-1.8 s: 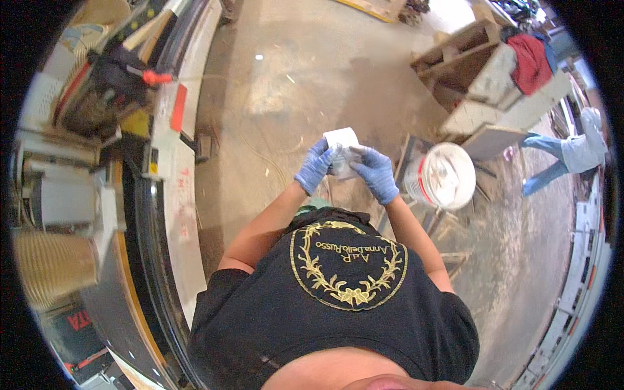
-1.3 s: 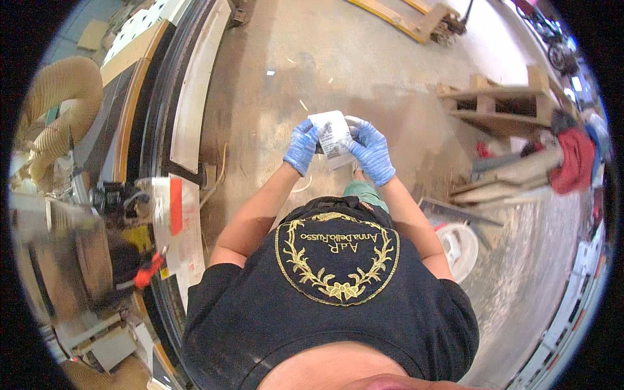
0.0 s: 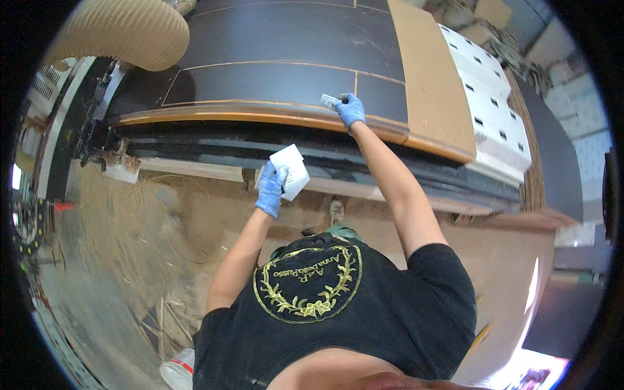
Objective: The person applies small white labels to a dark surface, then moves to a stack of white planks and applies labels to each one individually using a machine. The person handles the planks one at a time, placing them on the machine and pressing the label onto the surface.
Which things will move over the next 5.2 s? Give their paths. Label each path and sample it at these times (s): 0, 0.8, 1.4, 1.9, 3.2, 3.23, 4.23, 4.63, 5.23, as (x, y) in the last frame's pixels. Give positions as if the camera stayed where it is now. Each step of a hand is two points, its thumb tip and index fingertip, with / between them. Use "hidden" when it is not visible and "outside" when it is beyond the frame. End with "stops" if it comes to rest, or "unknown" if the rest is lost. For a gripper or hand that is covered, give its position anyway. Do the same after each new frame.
white label backing strip: (291, 170) (294, 149) (299, 178) (299, 166) (314, 144) (311, 141) (297, 125) (303, 129) (308, 116)
small white label: hidden (309, 122) (368, 124) (373, 110) stops
small white label: hidden hidden hidden hidden (336, 111) (336, 100) (360, 51) (369, 63) (372, 45)
left hand: (287, 168)/(286, 160) (293, 148)/(291, 141) (270, 151)/(276, 149) (259, 127)/(268, 126) (306, 128)/(307, 125) (304, 125)/(304, 123) (288, 107)/(288, 108) (294, 112)/(293, 112) (303, 99)/(299, 99)
right hand: (336, 102)/(340, 99) (307, 152)/(304, 138) (371, 125)/(379, 122) (314, 174)/(304, 171) (328, 143)/(331, 140) (335, 134)/(338, 131) (358, 71)/(362, 69) (364, 77)/(360, 72) (355, 97)/(355, 89)

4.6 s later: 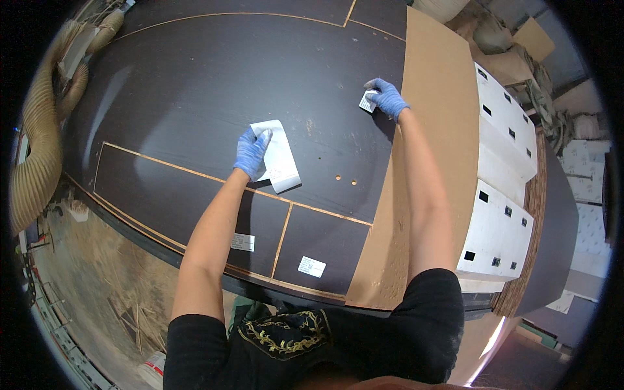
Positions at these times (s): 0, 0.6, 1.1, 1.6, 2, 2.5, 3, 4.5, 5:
white label backing strip: (278, 154) (285, 143) (289, 142) (319, 151) (335, 141) (305, 166) (278, 186) (254, 301) (257, 333)
small white label: hidden hidden hidden hidden (335, 110) (346, 56) (391, 17) (428, 80) hidden
left hand: (271, 133)/(270, 131) (280, 121)/(278, 118) (283, 121)/(276, 110) (324, 150)/(315, 118) (337, 153)/(331, 124) (290, 160)/(287, 138) (271, 181)/(266, 164) (246, 307)/(243, 299) (252, 335)/(249, 329)
right hand: (368, 96)/(365, 88) (347, 129)/(350, 114) (322, 195)/(321, 174) (330, 125)/(339, 101) (351, 127)/(352, 112) (359, 55)/(358, 55) (363, 22)/(385, 18) (259, 285)/(260, 285) (264, 329)/(254, 329)

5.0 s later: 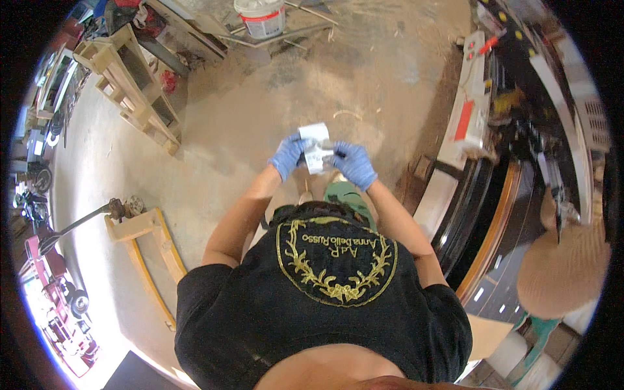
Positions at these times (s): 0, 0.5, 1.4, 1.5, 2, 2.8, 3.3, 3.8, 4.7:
white label backing strip: (316, 146) (327, 107) (315, 70) (316, 66) (307, 75) (242, 64) hidden hidden hidden
small white label: hidden hidden (316, 75) (318, 72) (323, 76) (370, 115) (411, 118) (419, 117) (416, 108)
left hand: (314, 140)/(314, 136) (341, 104)/(343, 105) (318, 62)/(321, 67) (318, 62)/(322, 67) (306, 63)/(307, 63) (259, 77)/(251, 70) (309, 63)/(305, 57) (323, 59)/(321, 56) (350, 47)/(350, 49)
right hand: (328, 159)/(326, 147) (351, 123)/(348, 109) (322, 74)/(323, 67) (321, 72)/(323, 65) (332, 81)/(334, 79) (375, 119)/(377, 120) (415, 122)/(416, 123) (421, 122)/(423, 123) (418, 112)/(419, 115)

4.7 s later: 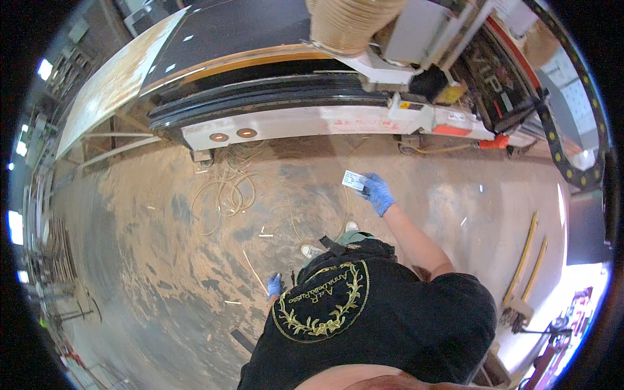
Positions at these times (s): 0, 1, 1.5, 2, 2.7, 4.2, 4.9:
small white label: (354, 180) (447, 179) (445, 155) (414, 94) (425, 93) (466, 74) (466, 74)
left hand: (279, 273)/(276, 271) (308, 221)/(309, 212) (271, 181)/(269, 179) (264, 203)/(264, 198) (354, 290)/(351, 290) (456, 278)/(452, 281) (440, 247)/(434, 252)
right hand: (361, 177)/(359, 174) (451, 184)/(447, 179) (439, 166)/(442, 161) (399, 97)/(403, 92) (422, 75)/(423, 74) (348, 132)/(341, 118) (393, 122)/(389, 122)

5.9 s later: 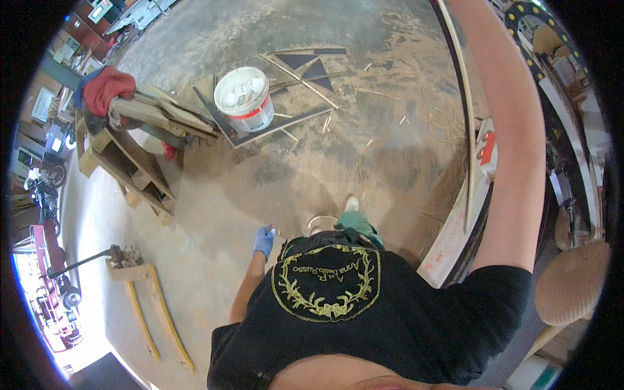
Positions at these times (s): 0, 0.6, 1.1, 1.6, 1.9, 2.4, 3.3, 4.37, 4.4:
long thin wood offcut: (466, 102) (311, 81) (293, 96) (293, 96) (293, 96) hidden hidden hidden hidden
left hand: (274, 230)/(270, 225) (287, 209)/(282, 209) (268, 208)/(266, 208) (303, 179)/(299, 177) (325, 162)/(321, 162) (310, 159)/(307, 163) (301, 152)/(298, 155) (280, 144)/(278, 148) (283, 145)/(281, 149)
right hand: outside (379, 84)/(373, 83) (384, 195)/(386, 199) (401, 196)/(402, 198) (399, 155)/(401, 156) (394, 140)/(395, 142) (357, 75)/(360, 77) (315, 66)/(317, 67) (307, 64)/(310, 64)

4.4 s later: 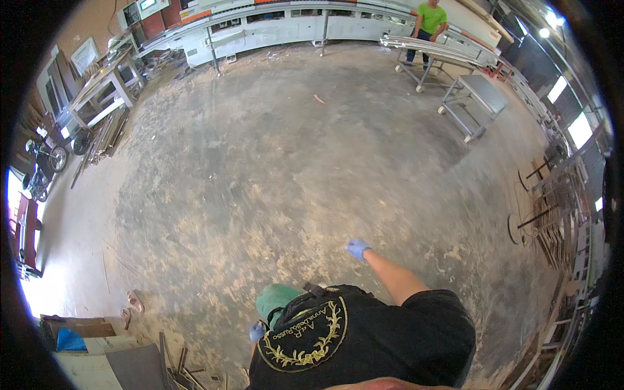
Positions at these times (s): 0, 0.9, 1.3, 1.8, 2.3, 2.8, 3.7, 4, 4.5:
long white plank: hidden hidden hidden hidden (320, 103) (320, 103) (261, 170) (265, 182) (253, 190)
left hand: (264, 323)/(261, 321) (212, 282)/(210, 278) (218, 302)/(216, 298) (170, 281)/(170, 277) (170, 239)/(171, 236) (164, 245)/(165, 243) (207, 193)/(212, 191) (205, 217)/(213, 206) (191, 223)/(199, 217)
right hand: (345, 250)/(348, 248) (334, 257)/(338, 256) (284, 207)/(286, 203) (278, 190)/(285, 184) (275, 168)/(287, 165) (256, 198)/(267, 194) (200, 235)/(210, 228) (200, 241)/(210, 238) (210, 244)/(206, 240)

